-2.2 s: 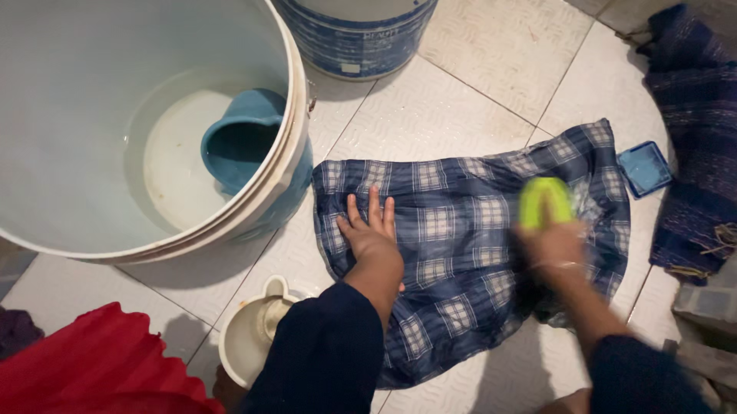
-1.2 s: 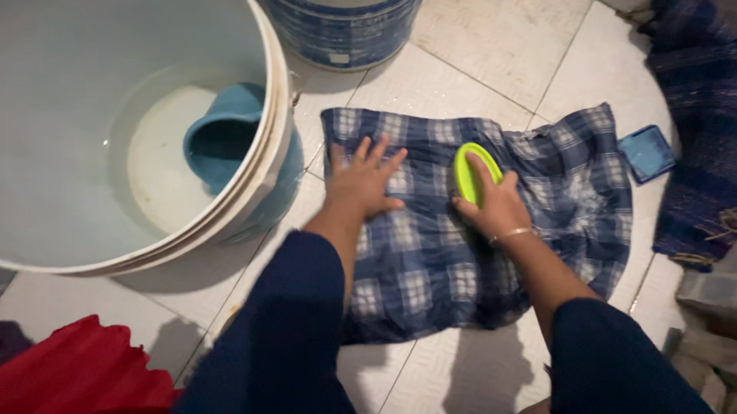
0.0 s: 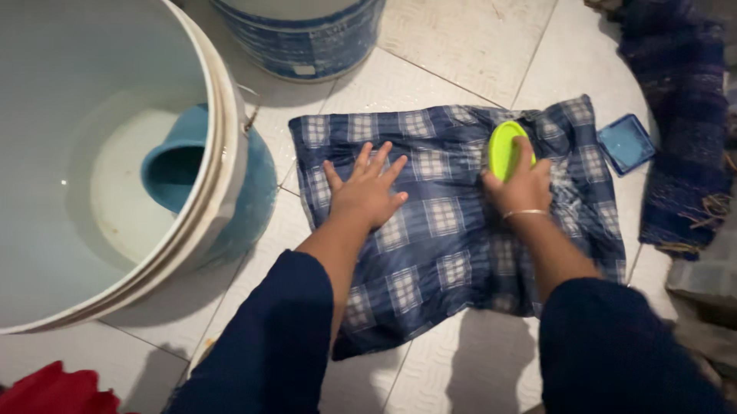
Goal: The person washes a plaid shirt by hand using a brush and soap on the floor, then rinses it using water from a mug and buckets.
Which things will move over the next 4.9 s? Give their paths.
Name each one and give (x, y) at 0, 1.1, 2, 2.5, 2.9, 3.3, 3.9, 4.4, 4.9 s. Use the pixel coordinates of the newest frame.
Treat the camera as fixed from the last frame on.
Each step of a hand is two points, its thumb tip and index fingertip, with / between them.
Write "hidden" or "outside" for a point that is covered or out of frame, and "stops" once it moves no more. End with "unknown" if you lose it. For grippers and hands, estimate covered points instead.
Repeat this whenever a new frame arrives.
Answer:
lime green scrub brush: (510, 153) (408, 241) (384, 255) (389, 249) (398, 241) (460, 207) (403, 238) (397, 240) (416, 223)
left hand: (405, 196)/(403, 157) (374, 309)/(342, 216) (363, 305)/(344, 213) (373, 310)/(343, 215) stops
right hand: (485, 174)/(524, 137) (393, 268)/(434, 236) (381, 282)/(381, 237) (374, 286)/(377, 238) (384, 277)/(389, 234) (433, 236)/(449, 194) (390, 273)/(395, 230) (381, 279)/(387, 231) (399, 243)/(446, 220)

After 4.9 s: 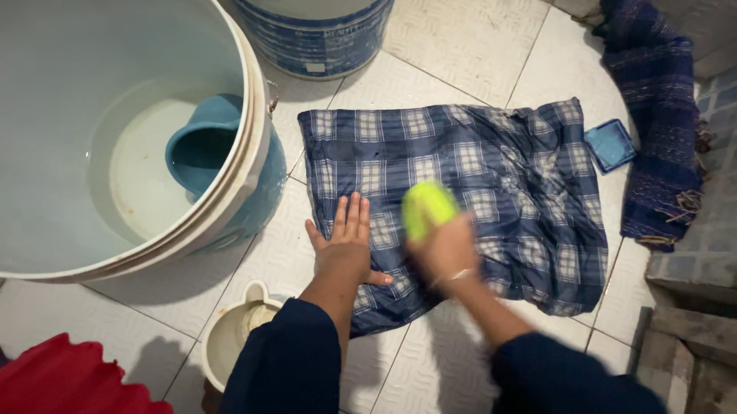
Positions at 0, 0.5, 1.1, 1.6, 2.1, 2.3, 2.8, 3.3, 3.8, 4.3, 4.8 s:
lime green scrub brush: (428, 212) (455, 198) (418, 220) (496, 191) (458, 217) (439, 240) (434, 247) stops
blue plastic mug: (205, 146) (205, 146) (205, 146) (205, 146) (205, 146) (205, 146) (205, 146) (216, 139) (222, 141) (186, 155) (190, 92)
left hand: (391, 288)/(361, 201) (393, 288)/(361, 200) (394, 286)/(364, 198) (395, 286)/(365, 199) (394, 242)/(378, 198) (386, 218)/(387, 203) (182, 152)/(189, 141) (201, 143)/(193, 118) (206, 144)/(203, 129) (216, 171)/(213, 168) (159, 72)/(154, 84)
right hand: (413, 229)/(456, 210) (435, 226)/(477, 200) (402, 252)/(412, 211) (469, 210)/(492, 169) (437, 235)/(487, 208) (416, 268)/(452, 222) (409, 278)/(448, 233) (408, 274)/(447, 229) (409, 273)/(447, 228) (409, 270)/(447, 229) (413, 275)/(448, 231)

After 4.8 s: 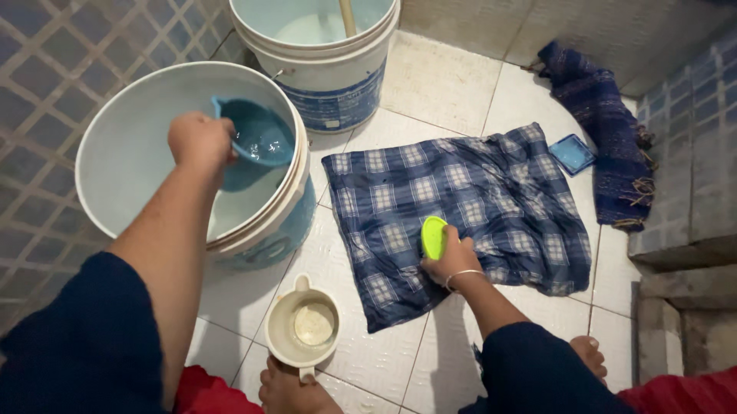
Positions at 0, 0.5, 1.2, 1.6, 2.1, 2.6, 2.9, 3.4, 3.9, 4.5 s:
lime green scrub brush: (434, 239) (464, 218) (468, 193) (468, 190) (442, 219) (436, 221) (439, 215) (441, 196) (446, 215) (503, 203)
blue plastic mug: (251, 140) (242, 90) (331, 56) (379, 87) (415, 171) (417, 158) (420, 114) (393, 117) (348, 228) (324, 260)
left hand: (231, 131)/(229, 138) (222, 57)/(206, 62) (316, 29)/(300, 43) (357, 60)/(347, 72) (424, 156)/(400, 158) (442, 169)/(428, 161) (445, 163)/(439, 154) (417, 149)/(417, 143) (353, 188)/(355, 190) (362, 229)/(362, 223)
right hand: (424, 266)/(447, 227) (449, 222)/(472, 205) (466, 186)/(471, 184) (469, 182)/(466, 183) (453, 206)/(436, 211) (449, 212)/(426, 211) (454, 207)/(434, 206) (445, 187)/(434, 187) (439, 239)/(455, 201) (481, 220)/(497, 190)

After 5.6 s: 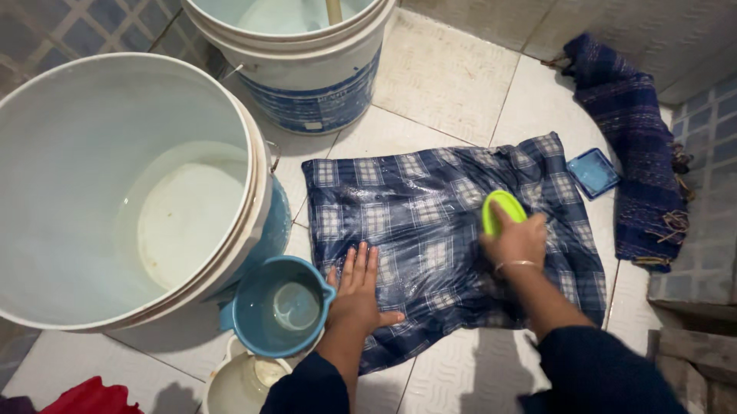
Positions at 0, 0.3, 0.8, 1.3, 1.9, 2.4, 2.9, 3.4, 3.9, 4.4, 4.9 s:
lime green scrub brush: (503, 216) (399, 273) (397, 277) (397, 270) (420, 233) (407, 226) (404, 228) (397, 240) (399, 253) (394, 267) (405, 263)
right hand: (477, 243)/(487, 205) (388, 302)/(387, 260) (396, 301)/(395, 261) (396, 299)/(384, 259) (413, 254)/(421, 235) (393, 254)/(405, 219) (395, 256)/(395, 224) (395, 267)/(389, 233) (388, 284)/(389, 245) (380, 299)/(385, 255) (404, 288)/(413, 249)

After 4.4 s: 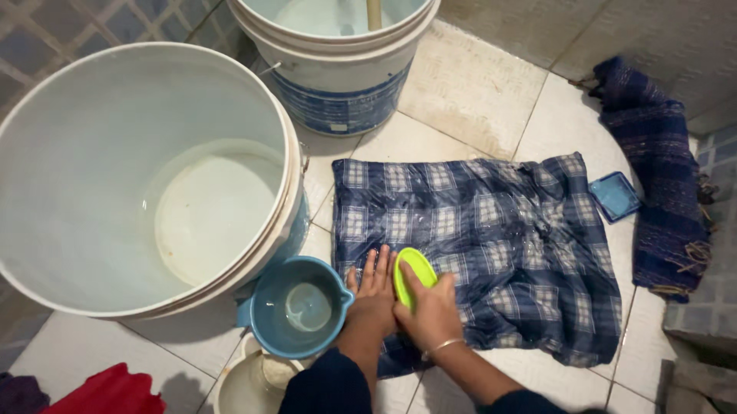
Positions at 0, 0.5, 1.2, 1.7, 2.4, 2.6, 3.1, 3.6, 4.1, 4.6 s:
lime green scrub brush: (415, 277) (424, 273) (495, 252) (542, 248) (629, 205) (626, 206) (560, 209) (527, 224) (522, 211) (513, 213)
blue plaid shirt: (474, 259) (473, 258) (469, 260) (478, 255) (445, 247) stops
left hand: (413, 330)/(390, 249) (416, 334)/(390, 252) (414, 334)/(389, 253) (446, 260)/(433, 219) (429, 255)/(415, 222) (455, 265)/(438, 221) (433, 281)/(418, 232) (426, 292)/(405, 235) stops
right hand: (399, 308)/(405, 264) (422, 299)/(433, 260) (473, 279)/(490, 243) (530, 251)/(564, 226) (598, 217)/(633, 196) (604, 226)/(617, 195) (539, 221)/(569, 203) (500, 237)/(521, 209) (497, 224)/(533, 206) (487, 226)/(522, 206)

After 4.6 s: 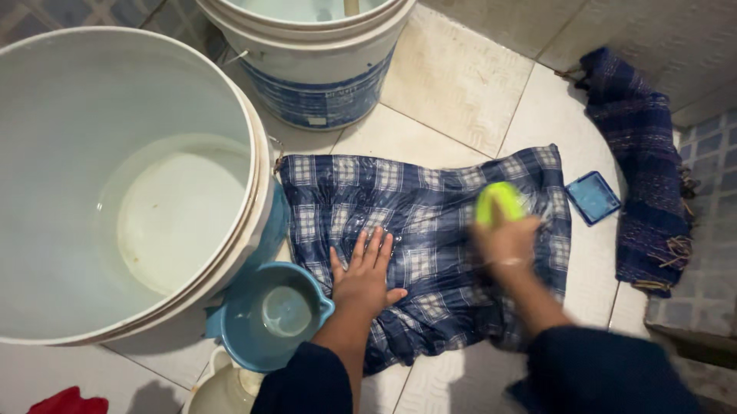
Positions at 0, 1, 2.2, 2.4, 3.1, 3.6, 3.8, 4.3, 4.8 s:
lime green scrub brush: (499, 209) (529, 223) (438, 239) (551, 225) (541, 234) (552, 231) (439, 256) (439, 246) (459, 230)
right hand: (472, 223)/(508, 203) (499, 236)/(522, 211) (432, 263)/(444, 232) (510, 239)/(542, 218) (511, 246)/(534, 223) (519, 247)/(544, 218) (429, 280)/(442, 245) (418, 277)/(430, 242) (436, 259)/(453, 228)

